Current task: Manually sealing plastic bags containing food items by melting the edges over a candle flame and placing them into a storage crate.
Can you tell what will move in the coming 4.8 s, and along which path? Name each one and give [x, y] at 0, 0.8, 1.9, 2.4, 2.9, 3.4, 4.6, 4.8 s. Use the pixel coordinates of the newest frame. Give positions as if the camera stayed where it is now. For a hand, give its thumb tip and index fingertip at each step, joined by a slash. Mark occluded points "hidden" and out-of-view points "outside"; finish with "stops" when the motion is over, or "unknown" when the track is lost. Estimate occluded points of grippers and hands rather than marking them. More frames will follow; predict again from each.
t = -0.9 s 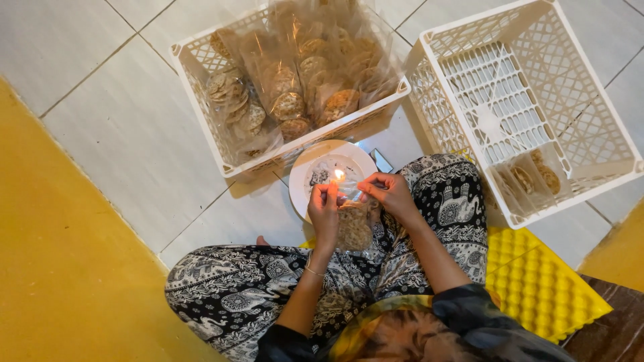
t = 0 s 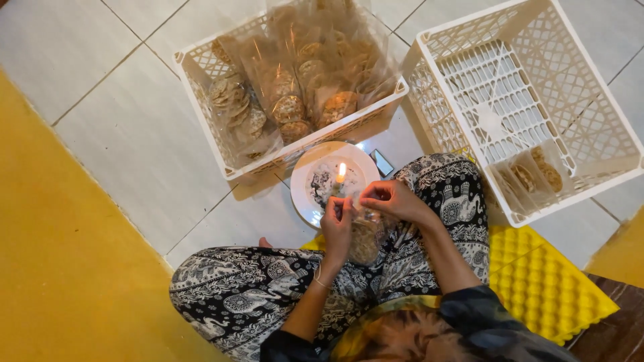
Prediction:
clear plastic bag of crackers: [363, 237] [353, 227] [350, 221] [351, 222] [353, 223] [358, 226] [372, 235] [371, 236]
left hand: [350, 200]/[353, 211] [334, 190]/[337, 201] [331, 185]/[335, 194] [334, 185]/[338, 195] [337, 185]/[340, 194] [348, 193]/[349, 203] [366, 203]/[367, 214] [366, 203]/[367, 212]
right hand: [360, 202]/[360, 205] [355, 195]/[356, 203] [355, 188]/[354, 197] [357, 187]/[357, 199] [360, 187]/[360, 198] [363, 197]/[359, 195] [367, 202]/[365, 177] [366, 204]/[362, 179]

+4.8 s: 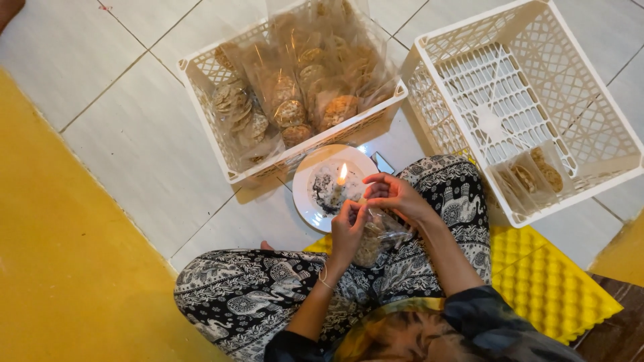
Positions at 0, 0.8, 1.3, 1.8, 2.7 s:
clear plastic bag of crackers: [372, 237] [373, 238] [372, 237] [369, 239] [397, 215]
left hand: [367, 205]/[368, 214] [365, 206]/[366, 214] [358, 202]/[360, 212] [354, 207]/[357, 214] [321, 228]/[321, 214]
right hand: [366, 206]/[363, 182] [360, 204]/[361, 204] [360, 210]/[359, 206] [365, 218]/[357, 217] [422, 201]/[415, 193]

